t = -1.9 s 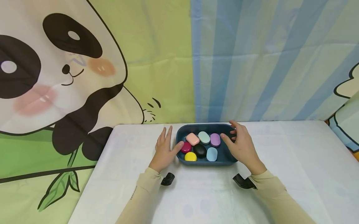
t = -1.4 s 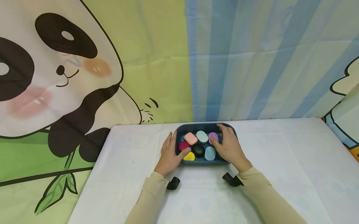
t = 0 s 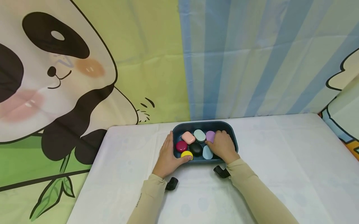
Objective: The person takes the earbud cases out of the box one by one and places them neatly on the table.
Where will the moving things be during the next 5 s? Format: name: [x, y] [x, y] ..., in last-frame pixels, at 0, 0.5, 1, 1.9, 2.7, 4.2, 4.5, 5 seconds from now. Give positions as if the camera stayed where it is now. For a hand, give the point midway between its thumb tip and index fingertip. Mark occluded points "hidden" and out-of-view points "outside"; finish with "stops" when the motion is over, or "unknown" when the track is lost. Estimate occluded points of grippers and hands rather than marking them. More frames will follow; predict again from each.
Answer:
purple earbud case: [210, 136] [211, 135] [213, 134] [228, 134] [244, 131] [242, 135] stops
right hand: [211, 140] [212, 138] [212, 136] [229, 136] [244, 132] [242, 133] [241, 130] [235, 127]

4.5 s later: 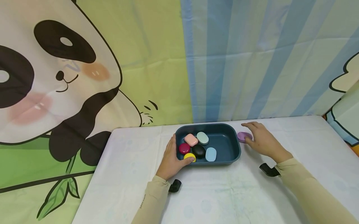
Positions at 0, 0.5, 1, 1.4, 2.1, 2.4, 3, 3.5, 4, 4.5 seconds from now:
right hand: [244, 132] [237, 129] [222, 130] [212, 131] [205, 136] [203, 138] stops

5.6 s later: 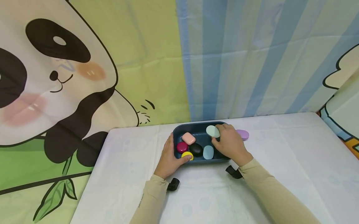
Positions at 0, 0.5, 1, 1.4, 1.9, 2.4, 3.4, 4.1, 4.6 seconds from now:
mint green earbud case: [213, 131] [223, 130] [235, 128] [243, 129] [251, 131] [257, 131] stops
right hand: [214, 133] [225, 131] [238, 130] [246, 131] [253, 133] [258, 132] [259, 134] [252, 132] [239, 133]

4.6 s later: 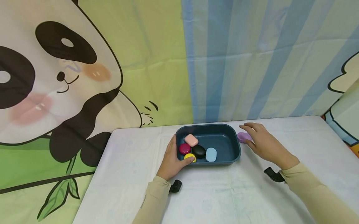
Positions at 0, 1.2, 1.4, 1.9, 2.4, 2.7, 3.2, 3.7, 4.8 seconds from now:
light blue earbud case: [211, 155] [211, 155] [211, 155] [211, 155] [211, 155] [212, 154] [212, 153] [214, 149] [230, 142]
right hand: [242, 135] [214, 149] [212, 149] [211, 153] [212, 154] [212, 156] [212, 154] [214, 151] [231, 145]

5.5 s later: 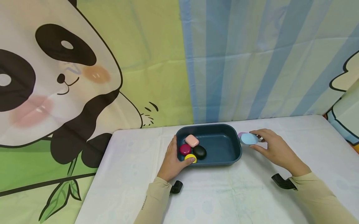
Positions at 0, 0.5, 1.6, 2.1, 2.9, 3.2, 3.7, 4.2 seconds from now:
light blue earbud case: [250, 139] [263, 136] [282, 135] stops
right hand: [250, 142] [265, 140] [284, 136] [284, 135] [285, 136] [284, 135] [264, 133] [244, 136]

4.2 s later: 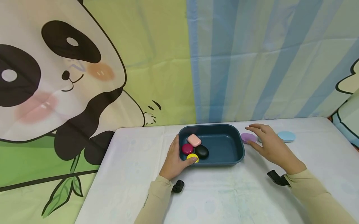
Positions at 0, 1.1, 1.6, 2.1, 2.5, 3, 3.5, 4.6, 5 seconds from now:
black earbud case: [202, 152] [202, 152] [202, 152] [201, 151] [201, 150] [203, 149] [207, 148] [220, 149] [227, 150]
right hand: [247, 137] [208, 143] [202, 146] [200, 151] [200, 153] [202, 151] [205, 150] [219, 150] [226, 151]

